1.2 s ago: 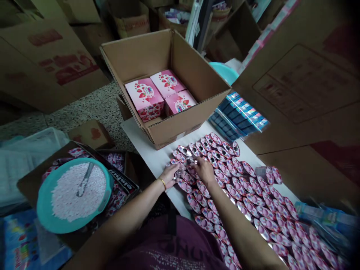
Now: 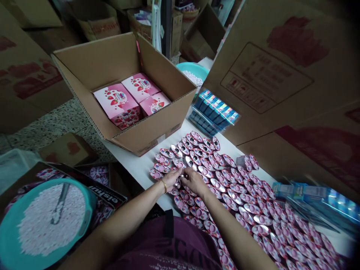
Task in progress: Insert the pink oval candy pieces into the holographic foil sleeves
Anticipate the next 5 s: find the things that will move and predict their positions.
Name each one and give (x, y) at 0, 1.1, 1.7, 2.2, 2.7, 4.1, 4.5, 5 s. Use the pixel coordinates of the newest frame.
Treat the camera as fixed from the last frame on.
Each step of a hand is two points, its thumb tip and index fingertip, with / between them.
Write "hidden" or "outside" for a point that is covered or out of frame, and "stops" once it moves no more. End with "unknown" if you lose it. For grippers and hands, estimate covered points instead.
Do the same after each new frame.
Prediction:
handful of small round pink pieces: (178, 181) (171, 174) (183, 170) (174, 166) (183, 170) hidden hidden hidden
left hand: (183, 168)/(186, 175) (175, 172)/(180, 164) (182, 167)/(186, 160) (176, 162)/(179, 157) (187, 167)/(189, 162) (174, 143)/(176, 141) (179, 139)/(180, 139) (201, 148)/(199, 147)
right hand: (183, 177)/(182, 177) (180, 171)/(175, 166) (197, 158)/(194, 157) (196, 156)/(200, 153) (186, 169)/(182, 164) (206, 147)/(207, 145) (206, 148)/(207, 144) (201, 148)/(199, 149)

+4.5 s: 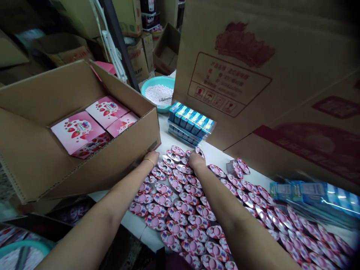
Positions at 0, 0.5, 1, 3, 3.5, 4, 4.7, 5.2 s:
handful of small round pink pieces: hidden hidden hidden hidden hidden hidden (167, 215) (154, 198)
left hand: (160, 159)/(159, 158) (181, 166)/(179, 165) (183, 161)/(182, 160) outside outside outside (167, 198)/(172, 202) (153, 186)/(158, 187)
right hand: (190, 162)/(191, 157) (181, 167)/(180, 167) (191, 163)/(189, 164) unknown

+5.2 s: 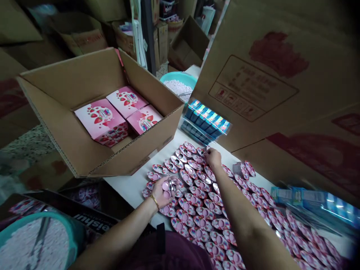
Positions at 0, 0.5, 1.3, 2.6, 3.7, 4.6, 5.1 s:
handful of small round pink pieces: (170, 187) (172, 174) (171, 178) (160, 177) (160, 182) (151, 202) (118, 205)
small round pink piece: hidden hidden hidden hidden (144, 168) (144, 168) (125, 190)
left hand: (170, 176)/(175, 178) (172, 165)/(178, 166) (173, 170)/(179, 170) (162, 167)/(167, 167) (164, 173)/(170, 172) (154, 184)/(157, 193) (121, 187)/(122, 191)
right hand: (206, 154)/(206, 154) (202, 152)/(205, 149) (180, 167)/(180, 167) (185, 151)/(188, 146) (181, 160)/(179, 159) (149, 191)/(144, 192) (177, 162)/(179, 160)

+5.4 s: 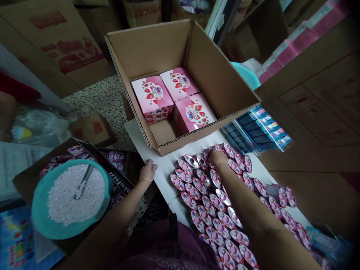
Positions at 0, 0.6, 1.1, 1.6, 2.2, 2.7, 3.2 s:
handful of small round pink pieces: (155, 178) (170, 179) (185, 180) (176, 174) (178, 181) (161, 175) hidden
large holographic foil sheet: hidden hidden hidden hidden hidden (189, 154) (155, 146)
left hand: (156, 165)/(154, 163) (158, 167)/(156, 167) (190, 174)/(188, 174) (182, 164)/(186, 165) (184, 172)/(188, 173) (167, 166)/(171, 163) (190, 193)/(197, 199)
right hand: (212, 159)/(212, 153) (209, 161)/(213, 157) (194, 174)/(191, 173) (203, 161)/(206, 155) (192, 171)/(188, 170) (192, 158)/(195, 154) (174, 211)/(180, 195)

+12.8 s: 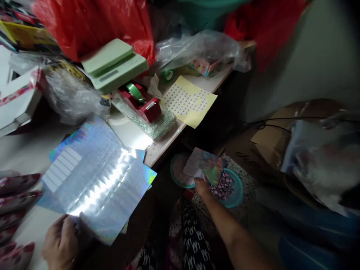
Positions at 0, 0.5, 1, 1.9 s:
glossy sheet with white labels: (204, 166) (190, 194) outside hidden

